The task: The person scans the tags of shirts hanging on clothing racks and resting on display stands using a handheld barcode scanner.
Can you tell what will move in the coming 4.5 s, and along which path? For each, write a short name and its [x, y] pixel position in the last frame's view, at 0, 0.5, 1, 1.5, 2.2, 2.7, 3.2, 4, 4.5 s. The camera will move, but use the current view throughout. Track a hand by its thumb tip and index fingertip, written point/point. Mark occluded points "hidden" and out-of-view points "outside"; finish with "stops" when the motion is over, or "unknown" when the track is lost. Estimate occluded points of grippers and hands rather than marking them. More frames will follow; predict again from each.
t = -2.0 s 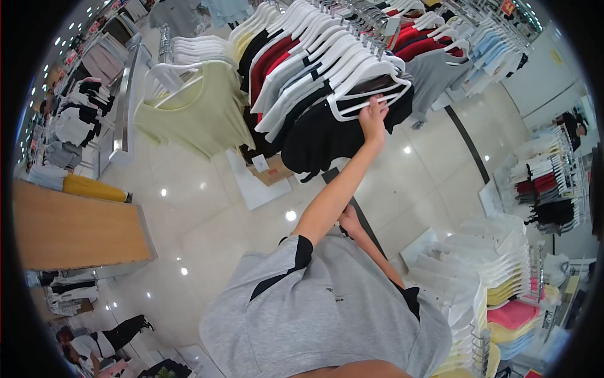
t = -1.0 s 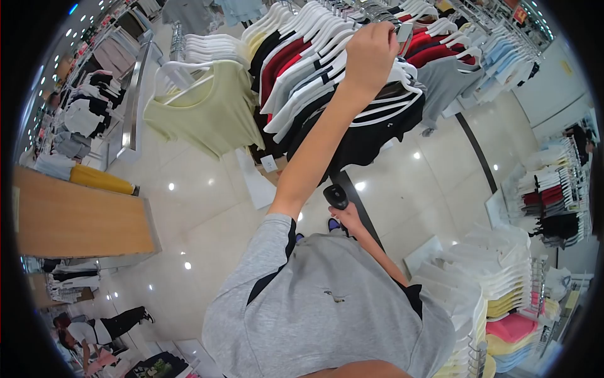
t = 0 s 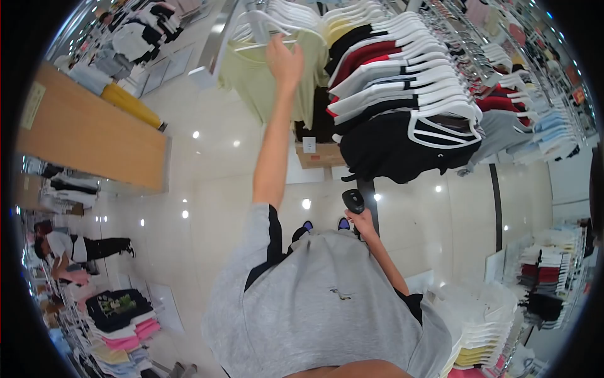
black handheld barcode scanner: [353, 200] [351, 200] [314, 182] [307, 180] [329, 180] [351, 178] [336, 210] [340, 204] [352, 199]
light green T-shirt on hanger: [267, 80] [279, 90] [250, 183] [281, 149] [285, 162] [287, 154] [268, 158] [276, 152] [277, 97]
left hand: [297, 44]/[285, 35] [275, 76]/[274, 72] [279, 173]/[275, 163] [316, 216]/[308, 207] [313, 188]/[319, 192] [316, 197]/[315, 182] [314, 177]/[314, 172] [243, 120]/[249, 108] [243, 22]/[251, 20]
right hand: [346, 212]/[348, 214] [344, 211]/[345, 215] [313, 191]/[316, 177] [303, 196]/[302, 189] [326, 197]/[326, 189] [345, 191]/[344, 185] [337, 225]/[340, 217] [337, 217]/[340, 217] [346, 212]/[348, 212]

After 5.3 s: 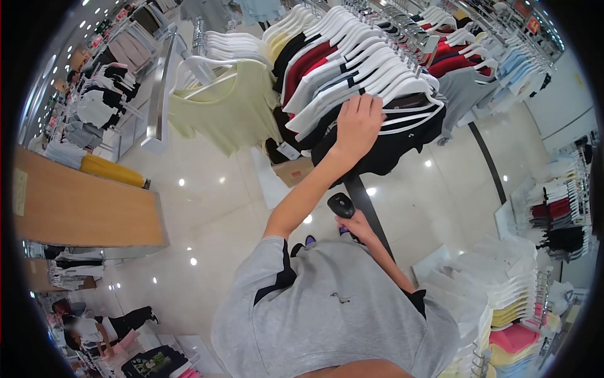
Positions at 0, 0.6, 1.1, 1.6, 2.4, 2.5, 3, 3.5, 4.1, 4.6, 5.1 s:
black handheld barcode scanner: [341, 205] [343, 205] [319, 215] [322, 213] [344, 206] [341, 206] [317, 206] [332, 214] [334, 214] stops
black white-trimmed T-shirt on hanger: [387, 142] [345, 169] [235, 173] [245, 171] [256, 172] [255, 172] [249, 184] [225, 182] [240, 135] [222, 120] [222, 120]
gray striped T-shirt on hanger: hidden [377, 136] [377, 136] [377, 136] [377, 136] [377, 136] [377, 136] [377, 136] [377, 136] [377, 136] [397, 129]
left hand: [383, 115]/[377, 106] [292, 125]/[284, 123] [185, 166]/[181, 167] [286, 185]/[280, 180] [303, 174]/[306, 181] [297, 179]/[301, 187] [283, 181]/[287, 197] [236, 163]/[239, 155] [179, 74]/[192, 70] [354, 123]/[345, 114] [346, 111]/[341, 103]
right hand: [336, 218]/[339, 220] [338, 218]/[341, 218] [318, 228]/[322, 226] [322, 227]/[325, 227] [340, 219]/[343, 218] [338, 219]/[342, 215] [319, 217]/[321, 209] [335, 223]/[339, 215] stops

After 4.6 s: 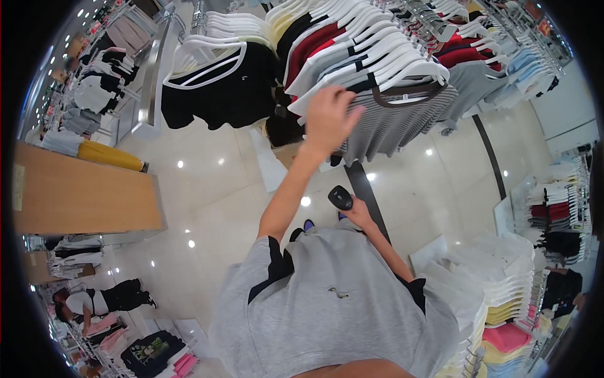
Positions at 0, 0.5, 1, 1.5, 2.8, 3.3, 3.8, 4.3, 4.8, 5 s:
black handheld barcode scanner: [341, 198] [339, 200] [324, 205] [306, 209] [289, 186] [310, 206] [307, 207] [310, 204] stops
gray striped T-shirt on hanger: [392, 123] [403, 117] [286, 160] [239, 159] [263, 161] [256, 167] [261, 162] [229, 180] [194, 143] [189, 130]
left hand: [361, 109]/[352, 98] [355, 96]/[349, 88] [205, 151]/[208, 150] [153, 166]/[158, 166] [294, 213]/[289, 206] [273, 190]/[276, 190] [285, 194]/[284, 197] [180, 141]/[180, 138] [177, 87]/[172, 96] [181, 71]/[176, 81]
right hand: [340, 209]/[346, 201] [338, 211]/[342, 201] [327, 216]/[328, 206] [309, 220]/[308, 209] [288, 199]/[282, 191] [313, 218]/[313, 208] [311, 217]/[312, 209] stops

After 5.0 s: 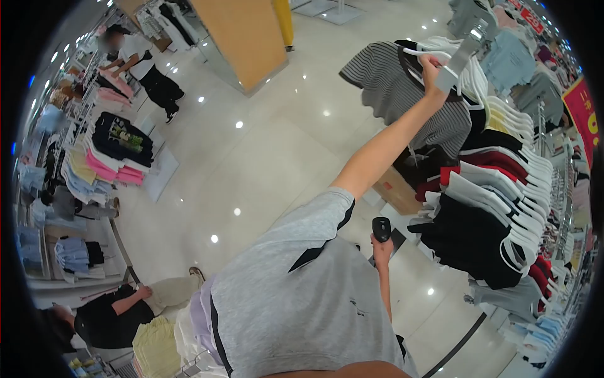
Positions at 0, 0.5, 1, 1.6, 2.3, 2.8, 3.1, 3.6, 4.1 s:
black handheld barcode scanner: [381, 229] [382, 228] [367, 222] [370, 229] [373, 237] [375, 232] [395, 217] [395, 182] [441, 165]
gray striped T-shirt on hanger: [406, 94] [416, 115] stops
black white-trimmed T-shirt on hanger: [469, 241] [469, 241] [469, 241] [476, 254] [482, 213] [427, 123] [415, 118] [409, 140] [428, 127]
left hand: [448, 64]/[435, 61] [436, 128]/[433, 122] [472, 230]/[483, 201] [486, 244]/[489, 235] [457, 168]/[453, 158] [397, 93]/[393, 85] [386, 93]/[386, 84] [363, 121]/[354, 104] [346, 169]/[344, 167]
right hand: [373, 236]/[376, 236] [374, 235]/[376, 234] [369, 233]/[371, 232] [369, 239]/[371, 237] [369, 247]/[372, 245] [367, 242]/[370, 241] [386, 224]/[389, 221] [390, 188]/[402, 177] [427, 161]/[432, 159]

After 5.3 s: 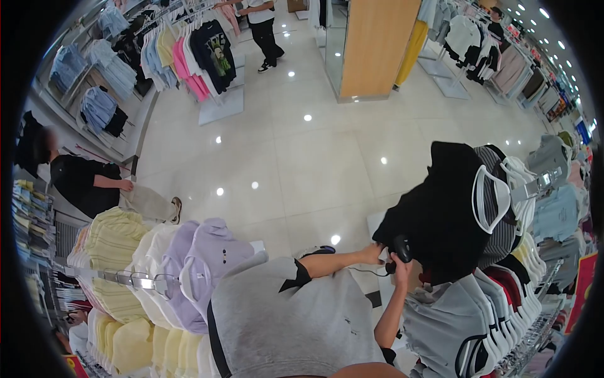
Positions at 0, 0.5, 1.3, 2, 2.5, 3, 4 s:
black handheld barcode scanner: [401, 249] [423, 263] [409, 263] [408, 266] [392, 260] [390, 259] [383, 304]
black white-trimmed T-shirt on hanger: [444, 217] [460, 234] [451, 223] [452, 227] [456, 221] [453, 224] [482, 210]
left hand: [384, 262]/[386, 246] [382, 277]/[387, 277] [394, 244]/[399, 238] [398, 239]/[401, 245] [403, 220]/[409, 225] [393, 237]/[396, 233] [488, 252]/[489, 249]
right hand: [392, 255]/[396, 254] [411, 262]/[420, 257] [400, 265]/[406, 261] [400, 266]/[403, 265] [382, 266]/[384, 265] [384, 263]/[386, 266] [373, 303]/[374, 306]

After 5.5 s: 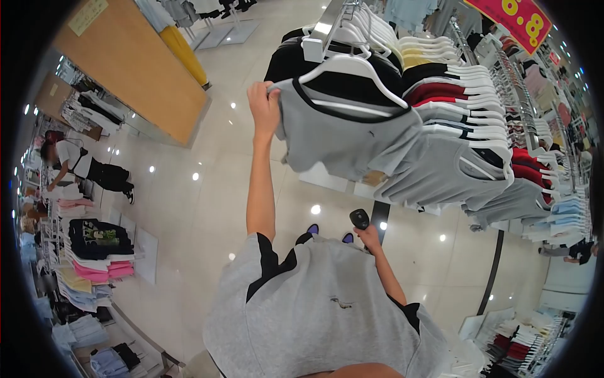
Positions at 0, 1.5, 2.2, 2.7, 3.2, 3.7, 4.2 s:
black handheld barcode scanner: [360, 219] [369, 171] [347, 198] [362, 211] [367, 210] [481, 169] [495, 157]
gray black-trimmed T-shirt on hanger: [340, 137] [328, 140] [325, 135] [325, 131] [337, 110] [329, 102] [329, 102]
left hand: [280, 89]/[273, 88] [346, 195]/[348, 186] [334, 184]/[342, 177] [332, 112]/[338, 105] [335, 56]/[344, 60] [335, 178]/[337, 178] [331, 183]/[334, 181]
right hand: [355, 230]/[358, 228] [362, 183]/[361, 170] [344, 212]/[348, 211] [355, 220]/[358, 222] [360, 220]/[362, 221] [466, 162]/[475, 153] [480, 150]/[485, 150]

